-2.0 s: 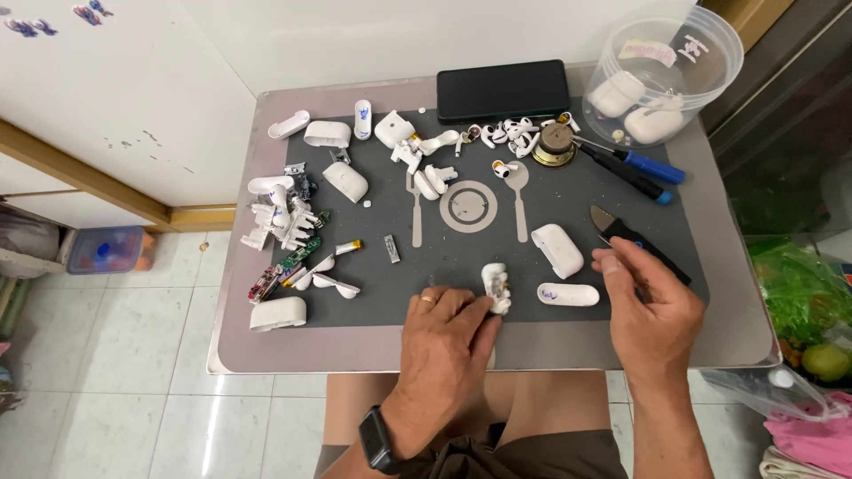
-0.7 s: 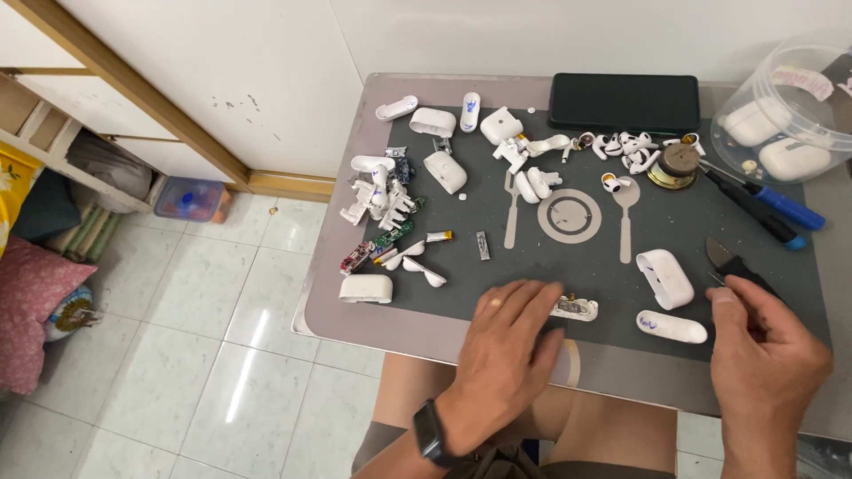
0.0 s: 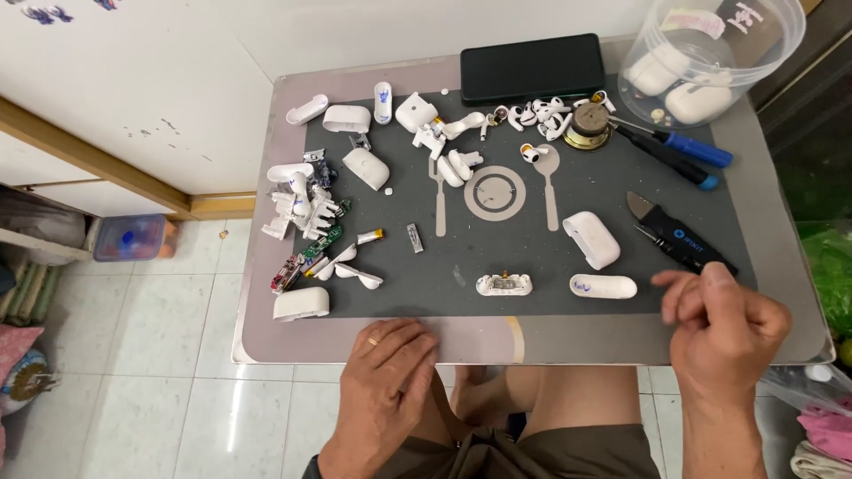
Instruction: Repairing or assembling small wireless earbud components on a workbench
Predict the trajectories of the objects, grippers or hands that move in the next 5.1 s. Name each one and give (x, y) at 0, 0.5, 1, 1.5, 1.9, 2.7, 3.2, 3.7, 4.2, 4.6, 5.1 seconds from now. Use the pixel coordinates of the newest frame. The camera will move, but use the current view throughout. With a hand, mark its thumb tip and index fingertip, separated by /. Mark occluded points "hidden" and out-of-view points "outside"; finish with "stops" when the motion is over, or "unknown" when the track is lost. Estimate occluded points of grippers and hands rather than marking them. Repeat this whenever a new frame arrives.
small silver battery with yellow tape: (370, 236) (370, 236) (378, 244) (386, 254) (378, 252) (374, 245) (390, 239) stops
red circuit board with battery: (286, 273) (286, 273) (286, 273) (286, 273) (286, 273) (286, 273) (286, 273) (286, 273) (286, 273) (274, 277) (261, 295)
left hand: (436, 351)/(435, 342) (382, 311)/(377, 293) (374, 233)/(383, 228) (388, 275)/(381, 230) (380, 279)/(366, 230) (368, 257)/(371, 234) (244, 291)/(236, 276) (318, 309)/(242, 262) (330, 313)/(310, 288) (278, 292)/(276, 274) (310, 252)/(318, 234)
right hand: (712, 266)/(684, 323) (745, 265)/(680, 255) (731, 250)/(681, 240) (705, 248)/(670, 244) (702, 247)/(672, 240) (704, 252)/(674, 244) (700, 252)/(673, 247) (701, 257)/(678, 252) (696, 254)/(681, 238) (694, 248)/(676, 238) (692, 245)/(675, 238)

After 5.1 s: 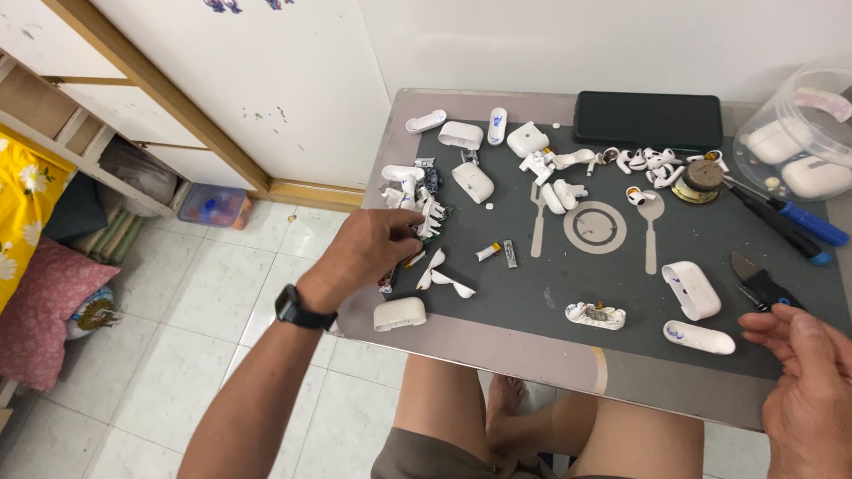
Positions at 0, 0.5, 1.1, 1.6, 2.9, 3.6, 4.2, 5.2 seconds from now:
green circuit board with battery: (414, 237) (410, 234) (416, 235) (433, 243) (509, 339) (510, 342) (547, 330) (552, 341)
left hand: (415, 246)/(423, 231) (396, 229)/(404, 217) (402, 233)/(406, 214) (418, 240)/(420, 227) (497, 321)/(508, 300) (499, 322)/(514, 303) (527, 326)/(527, 310) (533, 353)/(537, 334)
right hand: (799, 315)/(777, 306) (797, 319)/(772, 306) (797, 319)/(774, 305) (796, 318)/(771, 303) (802, 312)/(777, 307) (799, 308)/(777, 301) (546, 353)/(548, 331) (574, 353)/(554, 345)

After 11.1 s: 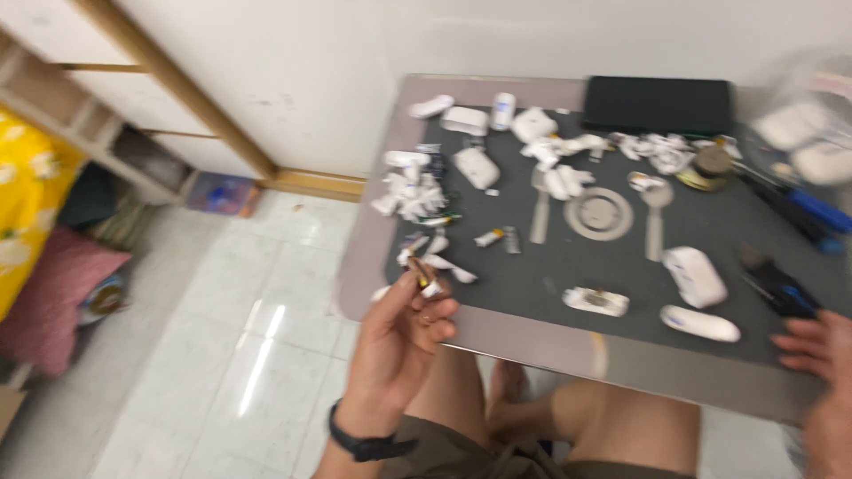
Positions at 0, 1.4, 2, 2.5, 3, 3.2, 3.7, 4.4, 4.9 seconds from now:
white earbud case inner frame with yellow flex cable: (595, 301) (595, 301) (601, 301) (599, 300) (599, 300) (599, 300) (596, 326) (596, 329) (583, 300)
red circuit board with battery: (422, 275) (561, 274) (606, 282) (606, 273) (584, 263) (576, 256) (575, 257) (584, 265) (578, 261)
left hand: (412, 278)/(430, 279) (549, 292)/(553, 263) (592, 295)/(602, 269) (584, 283)/(590, 262) (563, 268)/(570, 252) (558, 261)/(564, 246) (556, 262)/(561, 245) (567, 276)/(568, 248) (560, 269)/(563, 249)
right hand: (828, 323)/(814, 312) (633, 341)/(650, 308) (620, 314)/(623, 296) (636, 386)/(642, 359) unknown

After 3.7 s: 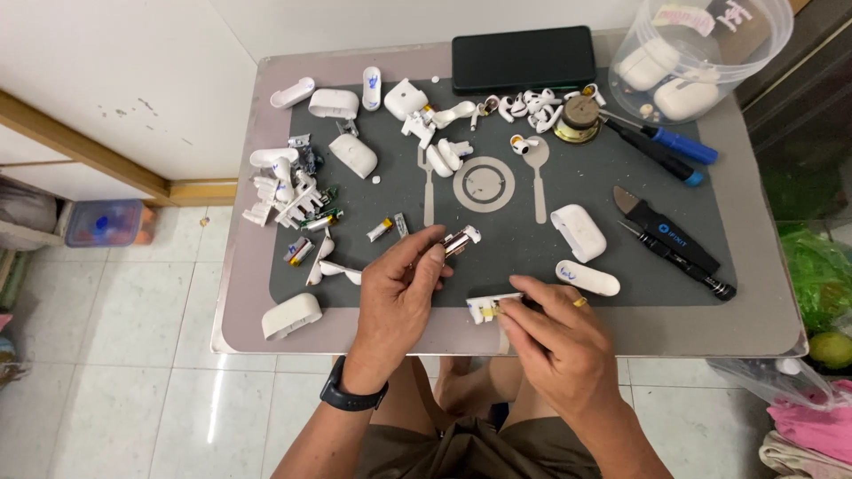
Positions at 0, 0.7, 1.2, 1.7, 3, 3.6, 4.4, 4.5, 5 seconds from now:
white earbud case inner frame with yellow flex cable: (493, 307) (497, 309) (480, 281) (476, 264) (516, 256) (520, 252) (505, 258) (502, 259) (521, 293)
red circuit board with battery: (458, 242) (467, 249) (463, 244) (449, 239) (435, 255) (432, 280) (444, 281) (443, 282) (438, 278)
left hand: (438, 251)/(445, 231) (451, 264)/(450, 233) (444, 258)/(447, 234) (431, 259)/(434, 231) (414, 272)/(421, 244) (425, 303)/(413, 269) (438, 304)/(433, 278) (438, 305)/(434, 278) (432, 293)/(432, 274)
right hand: (504, 310)/(504, 297) (511, 316)/(515, 315) (500, 285)/(496, 283) (484, 276)/(474, 278) (531, 270)/(511, 272) (534, 271)/(512, 269) (526, 280)/(517, 264) (523, 282)/(515, 266) (533, 312)/(526, 297)

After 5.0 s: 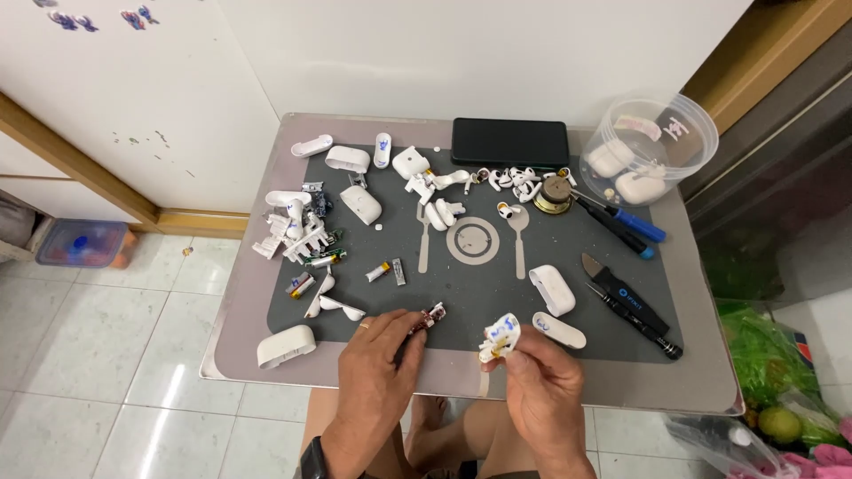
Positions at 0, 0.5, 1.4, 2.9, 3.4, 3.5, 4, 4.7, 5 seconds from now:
white earbud case inner frame with yellow flex cable: (499, 338) (483, 301) (456, 315) (396, 336) (232, 317) (240, 313) (251, 328) stops
red circuit board with battery: (426, 319) (431, 322) hidden (435, 330) (427, 335) (431, 323) (450, 323) (454, 336) (443, 327)
left hand: (420, 332)/(422, 315) (430, 338)/(427, 308) (447, 332)/(447, 300) (400, 351)/(389, 329) (242, 316)/(229, 300) (248, 311)/(235, 300) (287, 360)/(295, 357) (454, 347)/(452, 324) (448, 340)/(446, 309)
right hand: (510, 355)/(504, 341) (504, 316)/(494, 319) (467, 314)/(467, 330) (488, 344)/(478, 331) (442, 339)/(426, 308) (440, 331)/(428, 307) (451, 335)/(453, 309) (469, 349)/(472, 321) (592, 337)/(591, 321)

